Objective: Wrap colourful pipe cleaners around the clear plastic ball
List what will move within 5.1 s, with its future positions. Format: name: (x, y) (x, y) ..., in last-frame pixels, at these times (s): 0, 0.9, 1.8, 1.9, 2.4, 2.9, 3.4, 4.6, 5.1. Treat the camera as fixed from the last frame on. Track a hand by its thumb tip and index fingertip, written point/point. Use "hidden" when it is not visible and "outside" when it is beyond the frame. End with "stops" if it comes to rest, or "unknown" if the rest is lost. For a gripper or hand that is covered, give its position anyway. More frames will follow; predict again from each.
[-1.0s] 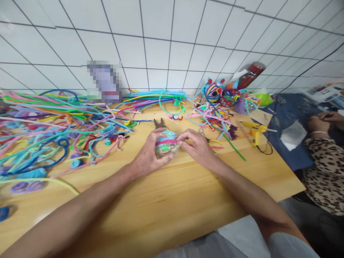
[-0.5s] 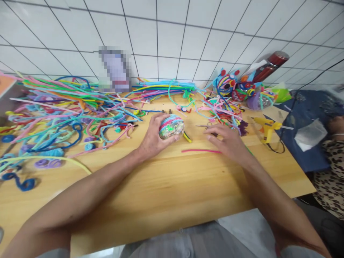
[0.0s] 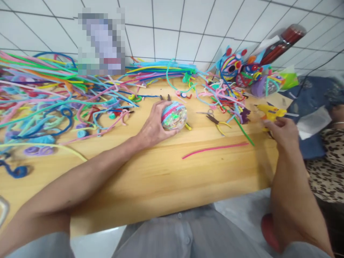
clear plastic ball with pipe cleaner stripes: (174, 117) (176, 118) (176, 117) (175, 117) (175, 117) (167, 104) (167, 103) (170, 106) (170, 110)
yellow hot glue gun: (272, 113) (205, 124) (205, 128) (206, 128) (210, 125) (220, 119) (225, 117) hidden (217, 117)
left hand: (178, 131)/(173, 103) (181, 136)/(174, 105) (181, 135)/(174, 106) (181, 135)/(173, 104) (182, 137)/(169, 106) (156, 98)/(165, 94) (154, 93)/(168, 93) (166, 113)/(163, 96) (174, 124)/(165, 96)
right hand: (262, 120)/(269, 119) (205, 129)/(201, 120) (205, 132)/(200, 124) (204, 132)/(201, 123) (206, 131)/(205, 121) (210, 125)/(213, 117) (214, 122)/(216, 116) unknown

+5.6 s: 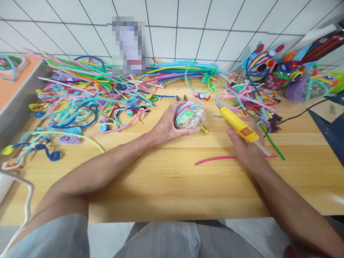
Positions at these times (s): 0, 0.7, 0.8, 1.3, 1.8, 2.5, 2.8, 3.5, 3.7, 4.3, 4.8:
yellow hot glue gun: (238, 124) (231, 130) (230, 130) (227, 134) (226, 134) (227, 134) (226, 134) (228, 134) (229, 133) (229, 136) (228, 137)
left hand: (194, 135)/(188, 103) (195, 141)/(193, 105) (195, 143)/(193, 106) (193, 140)/(193, 105) (193, 140)/(193, 106) (193, 140)/(194, 106) (193, 140)/(194, 106) (193, 140)/(195, 107) (193, 140)/(194, 107) (194, 138)/(194, 104) (195, 139)/(194, 108)
right hand: (228, 130)/(229, 124) (223, 135)/(226, 124) (222, 136)/(225, 125) (221, 138)/(222, 128) (221, 137)/(221, 129) (221, 137)/(222, 129) (221, 137)/(222, 130) (222, 137)/(223, 131) (222, 137)/(223, 131) (222, 139)/(224, 132) (222, 140)/(222, 134)

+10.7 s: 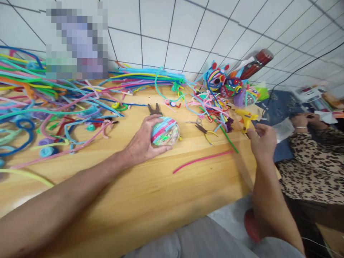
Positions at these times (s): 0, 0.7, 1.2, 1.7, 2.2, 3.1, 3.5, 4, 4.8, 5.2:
hot pink pipe cleaner: hidden (211, 146) (188, 127) (188, 127) (188, 127) (185, 128) (185, 128) (182, 127) stops
left hand: (170, 148)/(164, 120) (171, 148)/(166, 122) (170, 150)/(168, 122) (171, 150)/(168, 122) (172, 154)/(169, 123) (167, 140)/(164, 128) (166, 139)/(163, 128) (165, 138)/(162, 127) stops
right hand: (246, 126)/(248, 128) (193, 148)/(189, 151) (177, 129)/(179, 131) (177, 128)/(179, 131) (177, 129)/(179, 132) (176, 133)/(177, 134) (177, 131)/(177, 133) (180, 128)/(178, 127) (172, 144)/(166, 135) (171, 146)/(167, 133)

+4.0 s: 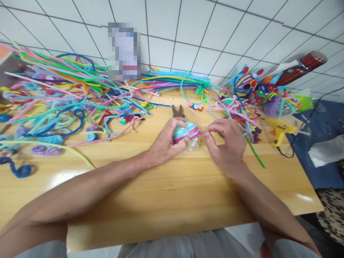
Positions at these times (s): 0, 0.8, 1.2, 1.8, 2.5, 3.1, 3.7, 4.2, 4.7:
right hand: (205, 132)/(204, 130) (194, 146)/(192, 137) (193, 148)/(193, 135) (191, 149)/(192, 136) (191, 149)/(194, 136) (193, 148)/(190, 135) (193, 147)/(186, 137) (193, 148)/(189, 137) (192, 149)/(192, 135)

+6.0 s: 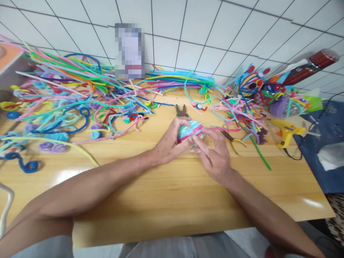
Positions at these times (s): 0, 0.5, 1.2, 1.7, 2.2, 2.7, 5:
right hand: (197, 147)/(192, 137) (205, 146)/(213, 133) (220, 135)/(220, 137) (225, 136)/(224, 139) (226, 133)/(222, 134) (217, 137)/(223, 136) (238, 149)/(237, 146)

